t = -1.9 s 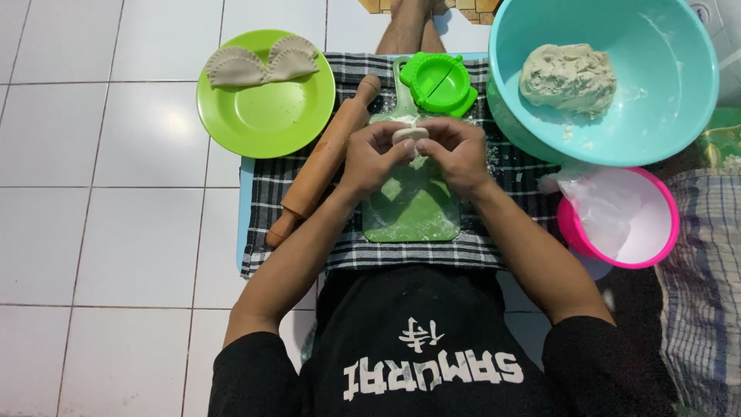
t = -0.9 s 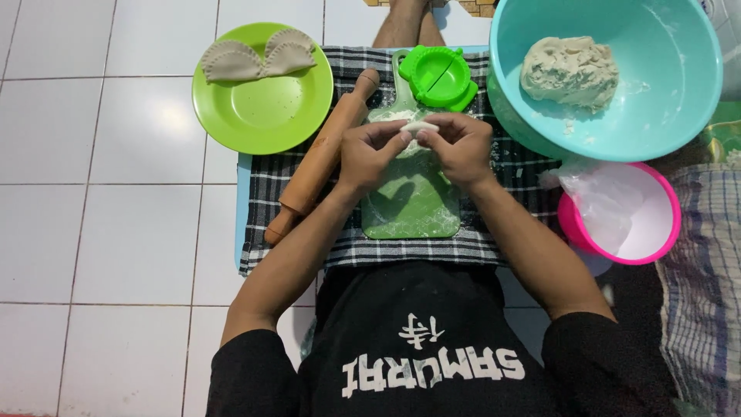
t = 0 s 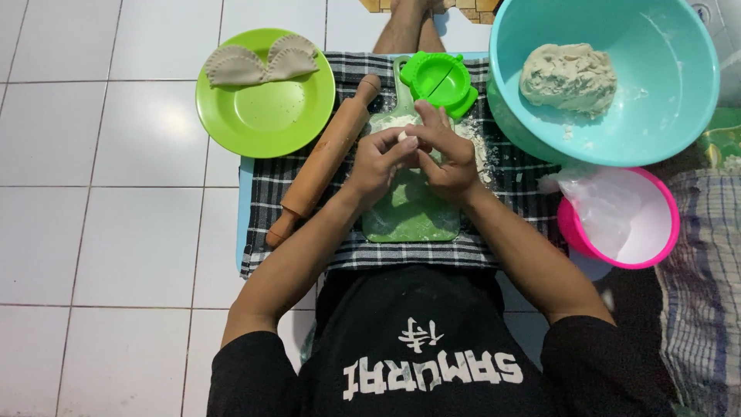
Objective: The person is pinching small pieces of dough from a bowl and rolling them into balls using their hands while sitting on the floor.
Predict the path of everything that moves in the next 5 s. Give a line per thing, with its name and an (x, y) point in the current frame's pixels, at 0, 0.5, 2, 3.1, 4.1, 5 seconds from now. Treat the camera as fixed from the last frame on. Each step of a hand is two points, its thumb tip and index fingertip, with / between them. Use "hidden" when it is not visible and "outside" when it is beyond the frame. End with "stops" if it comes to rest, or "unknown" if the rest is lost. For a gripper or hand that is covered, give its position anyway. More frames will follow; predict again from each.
left hand: (415, 136)/(420, 130) (422, 142)/(426, 141) (424, 144)/(423, 151) (406, 134)/(404, 125) (404, 133)/(402, 131) (410, 138)/(406, 144)
right hand: (409, 147)/(408, 128) (405, 153)/(403, 135) (402, 155)/(409, 135) (408, 144)/(422, 114) (417, 137)/(416, 124) (414, 146)/(418, 136)

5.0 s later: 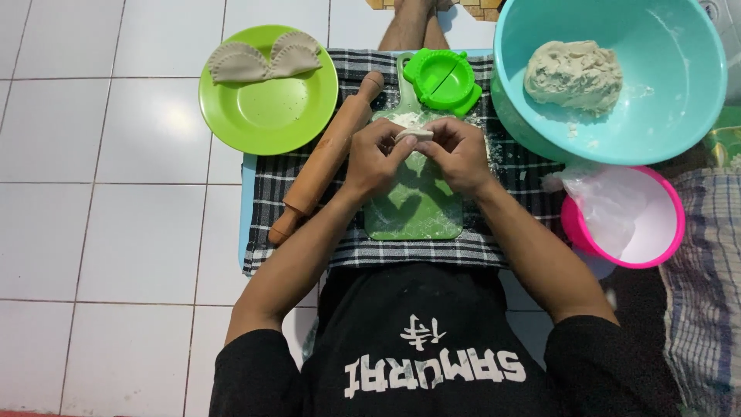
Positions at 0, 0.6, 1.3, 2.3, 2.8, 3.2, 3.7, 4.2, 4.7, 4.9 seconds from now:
left hand: (413, 137)/(409, 142) (417, 142)/(415, 141) (419, 147)/(417, 151) (405, 129)/(407, 136) (418, 137)/(407, 115) (420, 145)/(415, 129) (412, 134)/(413, 134) (413, 138)/(407, 126) stops
right hand: (417, 144)/(421, 134) (416, 147)/(417, 151) (425, 132)/(423, 146) (413, 145)/(418, 138) (421, 136)/(421, 121) (428, 130)/(427, 124) (423, 142)/(419, 130) (423, 135)/(426, 125) (424, 136)/(433, 113) (414, 140)/(427, 112)

